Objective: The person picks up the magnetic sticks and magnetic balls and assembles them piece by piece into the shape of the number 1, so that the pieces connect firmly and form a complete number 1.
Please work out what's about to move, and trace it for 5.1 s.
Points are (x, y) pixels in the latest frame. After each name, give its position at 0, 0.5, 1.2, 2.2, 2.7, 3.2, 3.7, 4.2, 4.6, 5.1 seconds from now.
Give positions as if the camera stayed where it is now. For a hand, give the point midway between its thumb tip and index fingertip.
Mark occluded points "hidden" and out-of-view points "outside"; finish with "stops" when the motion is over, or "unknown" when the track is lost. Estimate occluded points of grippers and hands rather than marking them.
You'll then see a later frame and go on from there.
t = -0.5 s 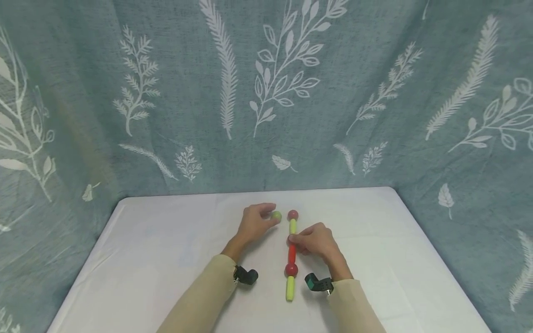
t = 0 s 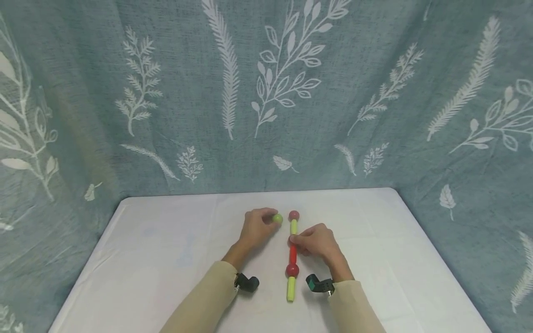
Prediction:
green magnetic ball: (277, 219) (273, 238) (277, 290) (285, 299) (286, 300) (286, 300) (285, 299) (285, 299) (284, 298) (272, 300)
red and yellow-green chain of magnetic sticks and balls: (293, 254) (292, 253) (289, 249) (288, 249) (288, 249) (288, 249) (288, 249) (288, 249) (287, 248) (272, 249)
left hand: (268, 216) (264, 235) (268, 286) (277, 295) (279, 293) (279, 294) (278, 291) (278, 293) (276, 292) (264, 292)
right hand: (282, 240) (280, 238) (279, 235) (278, 235) (278, 235) (282, 239) (279, 273) (285, 249) (280, 224) (264, 225)

